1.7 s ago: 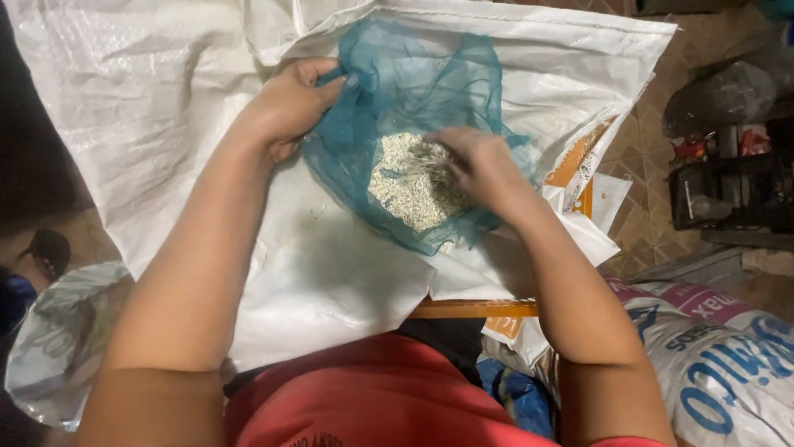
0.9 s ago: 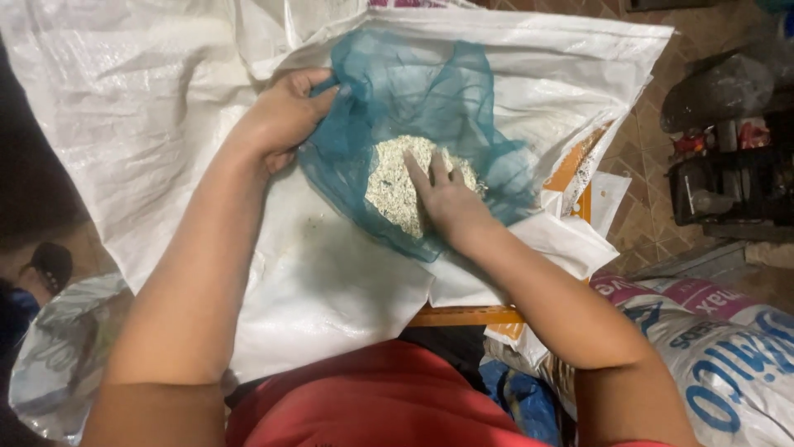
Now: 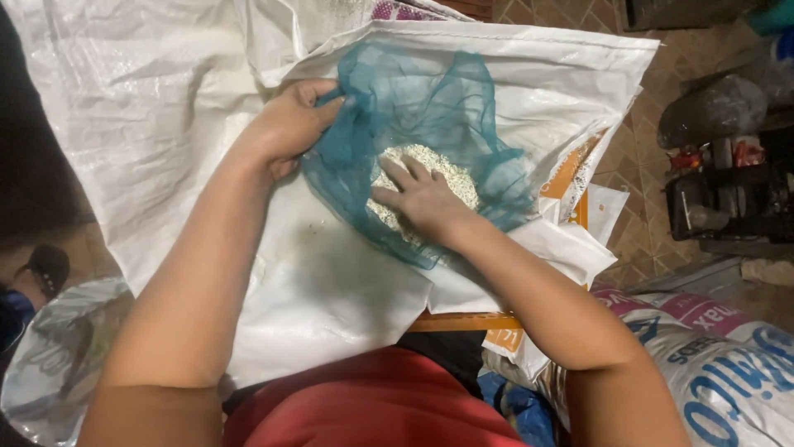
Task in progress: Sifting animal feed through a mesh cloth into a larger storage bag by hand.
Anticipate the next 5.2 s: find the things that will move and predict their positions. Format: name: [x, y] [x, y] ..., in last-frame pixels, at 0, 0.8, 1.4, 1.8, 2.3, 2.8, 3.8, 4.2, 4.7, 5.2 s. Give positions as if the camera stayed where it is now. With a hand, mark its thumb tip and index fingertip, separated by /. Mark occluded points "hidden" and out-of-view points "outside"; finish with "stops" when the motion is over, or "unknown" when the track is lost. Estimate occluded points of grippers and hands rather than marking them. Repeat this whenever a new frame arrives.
teal mesh cloth: [418, 140] [406, 140] [414, 146] [411, 142] [415, 139] [418, 137] [416, 158] [431, 160] [440, 155] [431, 152]
pile of pale feed grains: [422, 190] [408, 191] [422, 194] [419, 189] [420, 181] [419, 171] [405, 194] [417, 195] [405, 191] [405, 200]
left hand: [354, 98]/[366, 102] [352, 96]/[362, 99] [356, 98]/[363, 113] [356, 100]/[366, 113] [357, 94]/[370, 104] [335, 86]/[351, 92] [361, 108]/[375, 117] [361, 110]/[375, 112] [369, 108]/[382, 117] [364, 104]/[370, 112]
right hand: [401, 216]/[374, 195] [438, 183]/[403, 139] [482, 229]/[479, 196] [496, 187]/[495, 191] [531, 173]/[527, 164] [542, 164]/[548, 159] [519, 224]/[522, 214] [567, 216]/[585, 178] [405, 220]/[381, 184] [417, 178]/[414, 159]

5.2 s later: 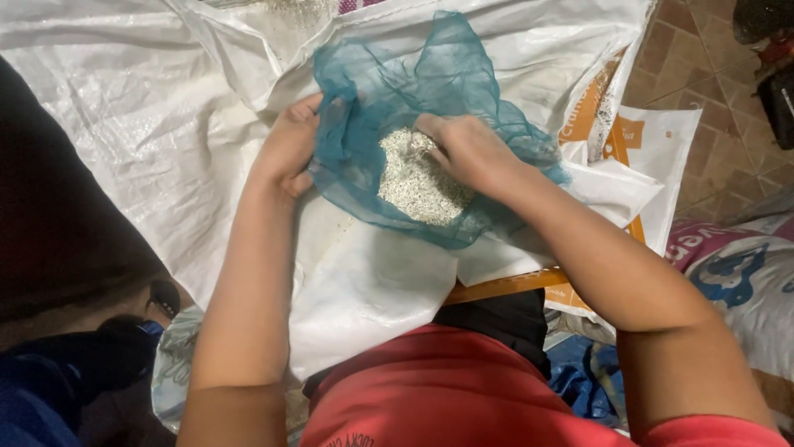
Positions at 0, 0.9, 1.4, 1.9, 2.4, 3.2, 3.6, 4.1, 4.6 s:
right hand: [428, 156]/[421, 137] [424, 162]/[410, 150] [400, 180]/[401, 160] [429, 177]/[405, 163] [399, 189]/[401, 163] [429, 200]/[392, 169] [422, 167]/[415, 153] [427, 222]/[385, 162] [429, 197]/[399, 172]

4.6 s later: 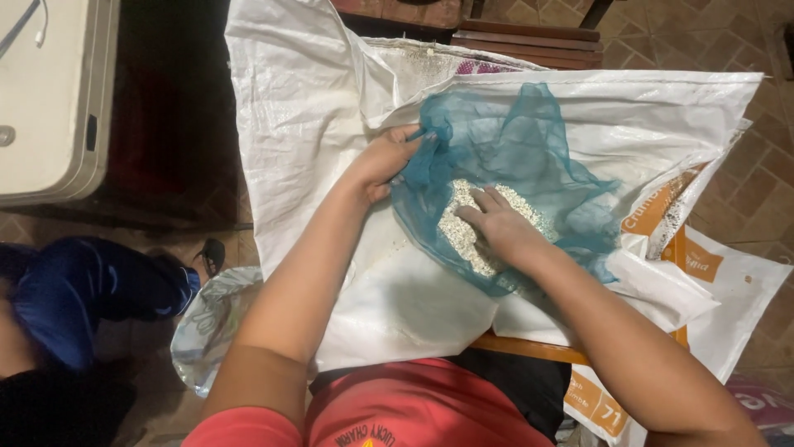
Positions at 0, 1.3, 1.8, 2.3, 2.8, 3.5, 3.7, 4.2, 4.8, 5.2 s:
pile of pale feed grains: [479, 225] [480, 222] [476, 225] [482, 220] [477, 222] [501, 216] [484, 227] [480, 223] [480, 222] [498, 217]
right hand: [480, 243]/[460, 213] [481, 192]/[474, 190] [515, 221]/[478, 200] [478, 191]/[498, 186] [513, 215]/[498, 218] [478, 242]/[447, 222] [498, 220]/[467, 205] [468, 189]/[495, 223] [490, 198]/[496, 194] [493, 239]/[445, 217]

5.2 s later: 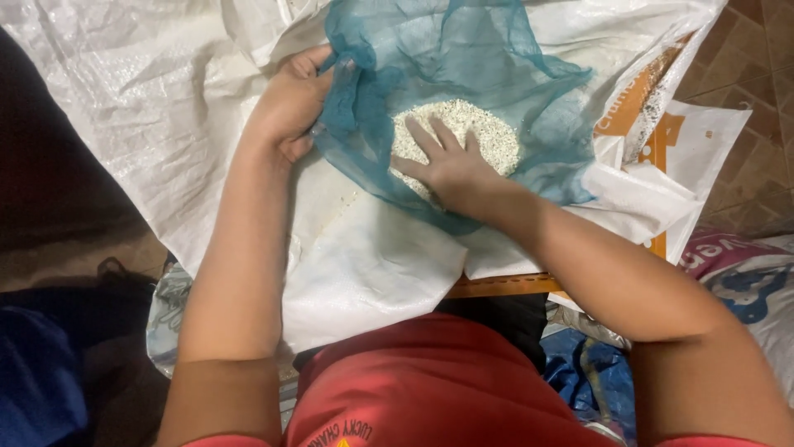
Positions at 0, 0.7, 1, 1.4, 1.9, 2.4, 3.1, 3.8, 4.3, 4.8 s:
pile of pale feed grains: [457, 144] [434, 157] [458, 143] [436, 156] [448, 146] [438, 155] [457, 142] [437, 154] stops
right hand: [455, 172]/[395, 156] [411, 132]/[430, 121] [439, 173]/[401, 157] [451, 124]/[455, 127] [483, 167]/[431, 142] [456, 126]/[459, 115] [463, 174]/[396, 148] [431, 120]/[456, 135] [471, 145]/[438, 128] [429, 150]/[438, 137]

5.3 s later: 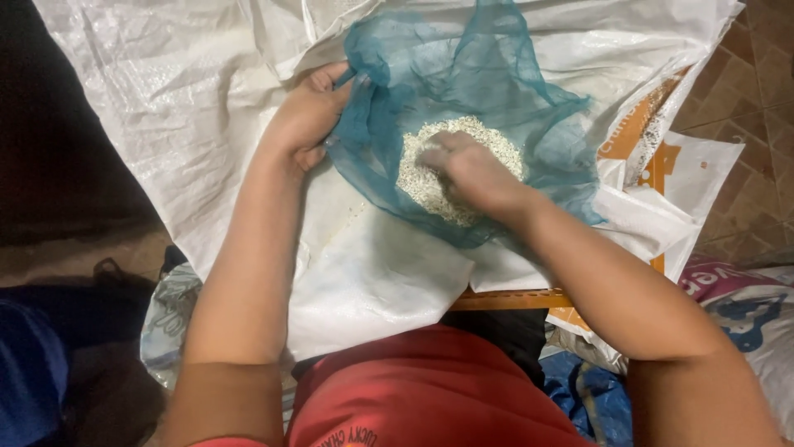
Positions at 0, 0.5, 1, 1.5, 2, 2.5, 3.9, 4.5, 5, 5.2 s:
right hand: [454, 172]/[418, 157] [428, 151]/[453, 150] [474, 175]/[444, 164] [455, 134]/[473, 143] [435, 160]/[423, 131] [479, 161]/[439, 145] [473, 138]/[470, 126] [450, 140]/[433, 134] [451, 208]/[402, 166] [461, 175]/[424, 163]

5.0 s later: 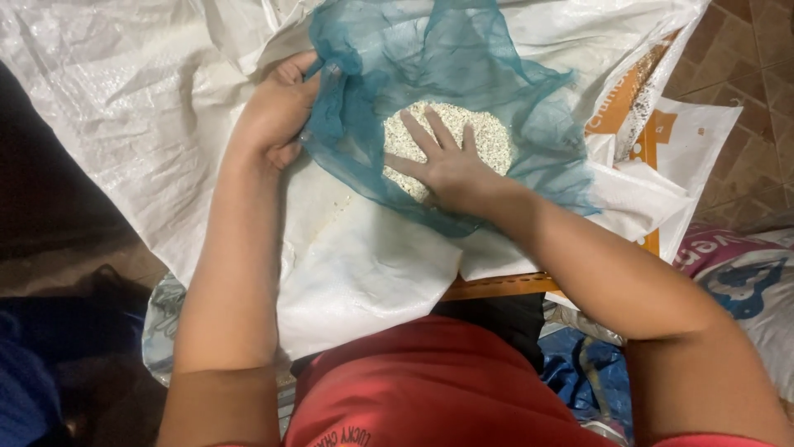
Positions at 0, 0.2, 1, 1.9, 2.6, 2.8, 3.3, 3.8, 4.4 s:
pile of pale feed grains: [447, 147] [442, 149] [440, 150] [444, 148] [444, 148] [441, 148] [431, 155] [450, 141] [430, 152]
right hand: [438, 195]/[385, 154] [446, 160]/[408, 149] [459, 163]/[413, 153] [441, 158]/[405, 160] [490, 176]/[393, 141] [460, 162]/[407, 146] [430, 125]/[450, 131] [417, 170]/[390, 168] [434, 172]/[416, 124]

